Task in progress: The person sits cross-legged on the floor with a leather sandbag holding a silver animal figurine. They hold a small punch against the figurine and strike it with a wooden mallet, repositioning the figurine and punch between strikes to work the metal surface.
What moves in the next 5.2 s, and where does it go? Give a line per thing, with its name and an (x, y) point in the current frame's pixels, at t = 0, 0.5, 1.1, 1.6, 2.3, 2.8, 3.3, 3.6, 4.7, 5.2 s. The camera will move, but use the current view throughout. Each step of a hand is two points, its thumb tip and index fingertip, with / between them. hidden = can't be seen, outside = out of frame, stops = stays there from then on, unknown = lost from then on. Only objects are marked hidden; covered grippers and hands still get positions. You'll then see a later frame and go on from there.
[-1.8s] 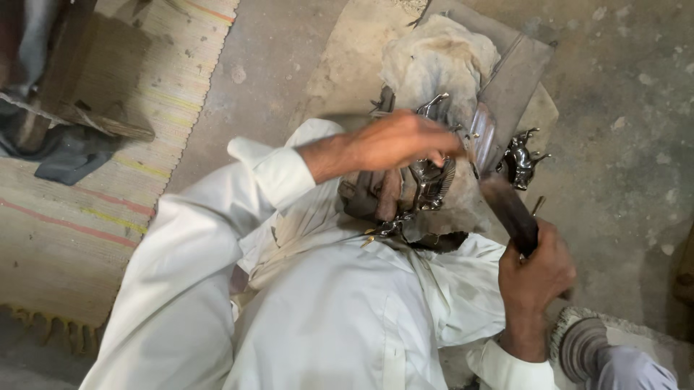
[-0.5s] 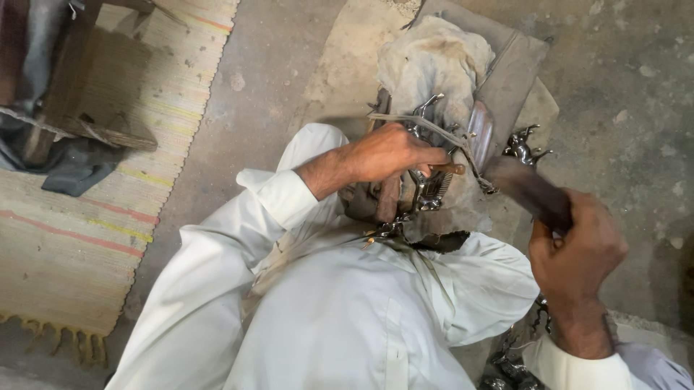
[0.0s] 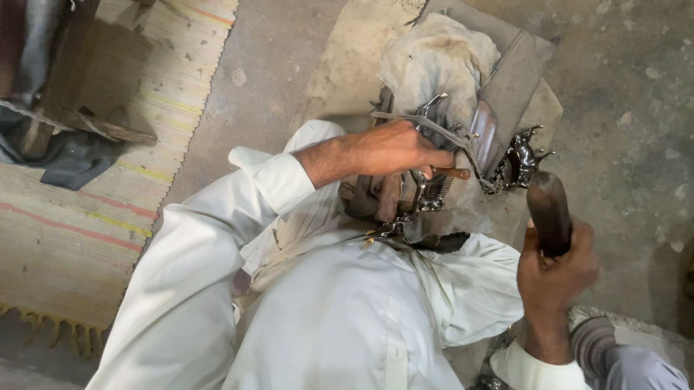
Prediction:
dark wooden mallet: (551, 217) (524, 217) (528, 228) (505, 221) (562, 176) (574, 207) (579, 225) (595, 232) (550, 240) (563, 246)
small brown punch: (450, 171) (455, 170) (459, 186) (421, 128) (430, 154) (453, 172) (470, 193) (473, 200) (468, 197) (480, 199)
left hand: (425, 169)/(440, 165) (435, 175)/(452, 166) (433, 180)/(452, 173) (420, 155)/(426, 128) (437, 173)/(443, 157) (429, 180)/(453, 162) (436, 192)/(461, 186) (442, 198)/(464, 195) (442, 195)/(471, 195) (454, 202)/(472, 189)
right hand: (532, 231)/(555, 228) (518, 236)/(536, 226) (526, 245)/(540, 230) (499, 239)/(516, 228) (553, 191)/(556, 158) (572, 220)/(576, 194) (569, 242)/(587, 229) (575, 251)/(586, 237) (550, 245)/(561, 233) (539, 243)/(566, 242)

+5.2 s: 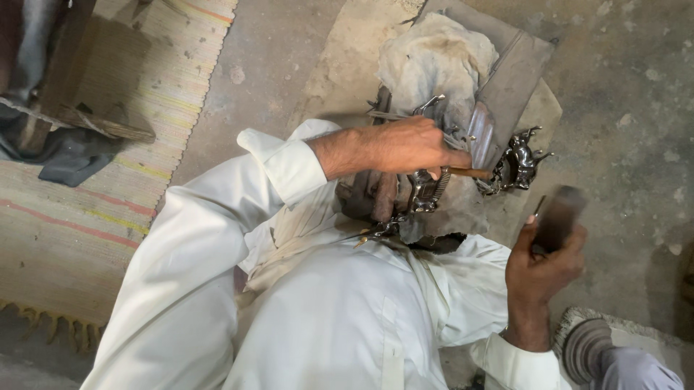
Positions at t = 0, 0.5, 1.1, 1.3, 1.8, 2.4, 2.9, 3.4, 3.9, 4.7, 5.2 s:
dark wooden mallet: (556, 222) (554, 204) (577, 154) (603, 150) (596, 179) (613, 186) (582, 202) (678, 159) (636, 131) (597, 206) (639, 192)
small brown punch: (466, 172) (462, 160) (426, 137) (454, 140) (468, 146) (480, 148) (505, 158) (506, 136) (454, 115) (484, 106) (531, 148)
left hand: (439, 176)/(458, 162) (438, 164)/(458, 151) (433, 158)/(425, 137) (455, 160)/(451, 143) (447, 164)/(459, 145) (461, 173)/(472, 150) (476, 167)/(493, 149) (473, 150)/(499, 126) (452, 141)/(454, 109) (478, 143)/(484, 113) (494, 168)/(524, 140)
right hand: (530, 220)/(559, 218) (556, 220)/(571, 194) (561, 165)/(598, 135) (588, 168)/(596, 132) (590, 196)/(604, 168) (573, 208)/(594, 201) (576, 218)/(593, 202) (611, 177)/(642, 170) (607, 135)/(648, 122) (585, 217)/(596, 191) (586, 205)/(612, 199)

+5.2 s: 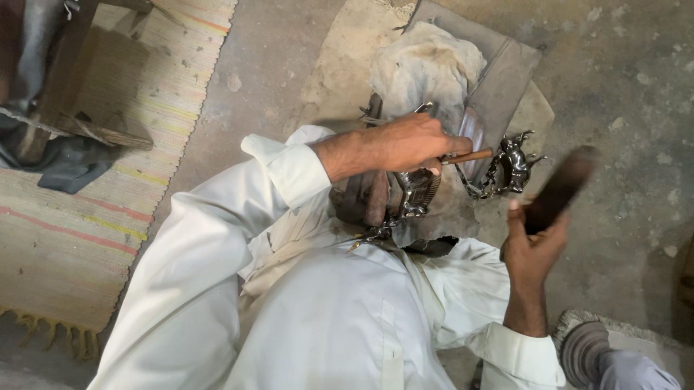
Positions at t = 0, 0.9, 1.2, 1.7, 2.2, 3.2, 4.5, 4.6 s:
dark wooden mallet: (558, 193) (557, 140) (547, 148) (556, 184) (532, 178) (538, 159) (523, 153) (518, 163)
small brown punch: (467, 157) (427, 149) (408, 151) (415, 124) (465, 145) (422, 145) (446, 115) (460, 137)
left hand: (439, 174)/(461, 150) (417, 171)/(411, 152) (410, 174)/(397, 156) (415, 156)/(408, 135) (436, 166)/(455, 141) (407, 166)/(408, 147) (437, 146)/(440, 119) (442, 162)/(452, 135)
right hand: (518, 204)/(539, 199) (527, 173)/(555, 166) (523, 171)/(557, 159) (545, 194)/(548, 174) (512, 197)/(533, 188) (532, 171)/(541, 151) (510, 186)/(528, 167) (500, 197)/(515, 182)

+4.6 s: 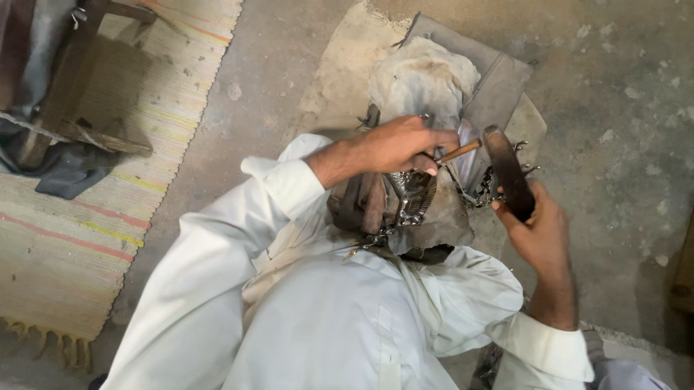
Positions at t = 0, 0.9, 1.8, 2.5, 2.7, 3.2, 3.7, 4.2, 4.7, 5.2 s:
dark wooden mallet: (511, 175) (524, 220) (446, 299) (413, 331) (419, 351) (428, 323) (395, 343) (394, 350) (403, 353) (461, 315)
small brown punch: (459, 152) (352, 100) hidden hidden hidden hidden (293, 203) (291, 220) (268, 192) (339, 181)
silver animal figurine: (409, 188) (409, 188) (409, 188) (409, 188) (409, 188) (409, 188) (346, 228) (327, 271) (247, 380) (247, 380)
left hand: (442, 174)/(451, 149) (361, 110)/(364, 104) (334, 212)/(331, 209) (298, 242)/(296, 241) (305, 259)/(303, 256) (292, 206)/(296, 199) (317, 218)/(319, 192) (315, 247)/(311, 217) (281, 208)/(283, 200) (335, 227)/(342, 202)
right hand: (495, 206)/(508, 193) (497, 220)/(507, 214) (423, 288)/(429, 284) (399, 326)/(403, 312) (404, 342)/(409, 327) (415, 305)/(416, 295) (386, 292)/(391, 283) (383, 298)/(384, 293) (393, 303)/(391, 299) (453, 312)/(450, 290)

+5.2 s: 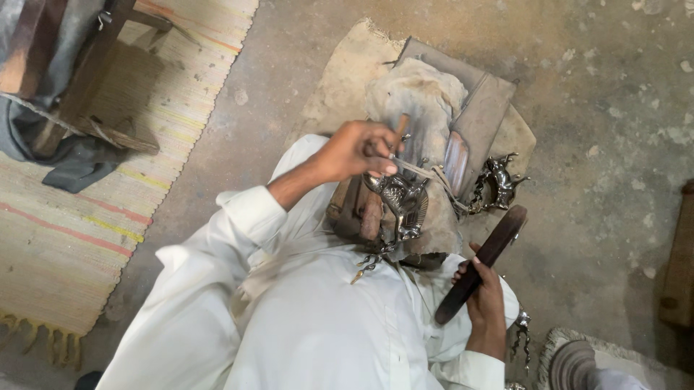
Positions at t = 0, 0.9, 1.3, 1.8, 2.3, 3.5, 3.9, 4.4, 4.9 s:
dark wooden mallet: (481, 264) (503, 236) (498, 255) (494, 230) (524, 206) (512, 190) (512, 217) (522, 213) (513, 182)
small brown punch: (399, 132) (449, 201) (450, 212) (451, 198) (449, 186) (436, 171) (443, 196) (444, 180) (425, 159)
left hand: (394, 169)/(399, 151) (421, 212)/(438, 199) (417, 217)/(431, 207) (420, 207)/(438, 196) (422, 201)/(433, 183) (419, 195)/(425, 173) (415, 204)/(427, 191) (419, 196)/(432, 180) (416, 185)/(413, 164)
right hand: (475, 260)/(471, 245) (485, 252)/(506, 244) (476, 267)/(495, 255) (485, 250)/(505, 239) (500, 230)/(516, 219) (500, 209)/(521, 198) (509, 234)/(526, 223) (509, 229)/(528, 220) (510, 195)/(513, 167)

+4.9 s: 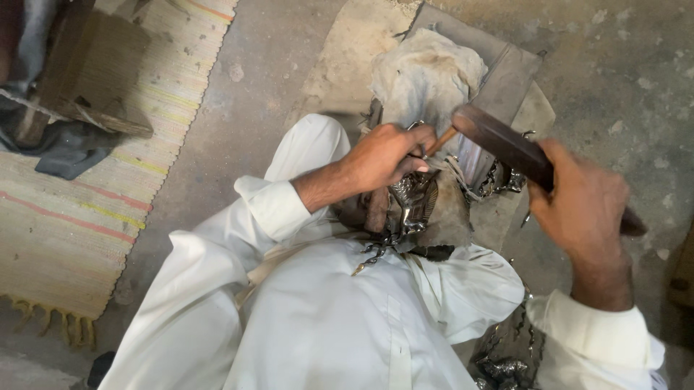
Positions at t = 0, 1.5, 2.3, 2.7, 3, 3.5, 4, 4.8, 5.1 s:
dark wooden mallet: (537, 166) (555, 170) (544, 162) (537, 149) (533, 123) (557, 125) (549, 190) (543, 147) (527, 133)
small brown punch: (440, 141) (450, 163) (443, 148) (422, 141) (415, 136) (431, 151) (439, 171) (417, 143) (405, 145)
left hand: (430, 169)/(427, 147) (427, 179)/(443, 160) (423, 169)/(425, 151) (416, 165)/(413, 146) (413, 163)/(404, 147) (419, 172)/(419, 153) (417, 181)/(433, 165) (413, 166)/(406, 149) (407, 164)/(395, 149)
right hand: (533, 180)/(538, 149) (550, 193)/(570, 174) (540, 179)/(554, 156) (533, 163)/(531, 130) (528, 142)/(536, 111) (544, 164)/(575, 147) (547, 202)/(552, 177) (534, 168)/(536, 137) (519, 151)/(511, 117)

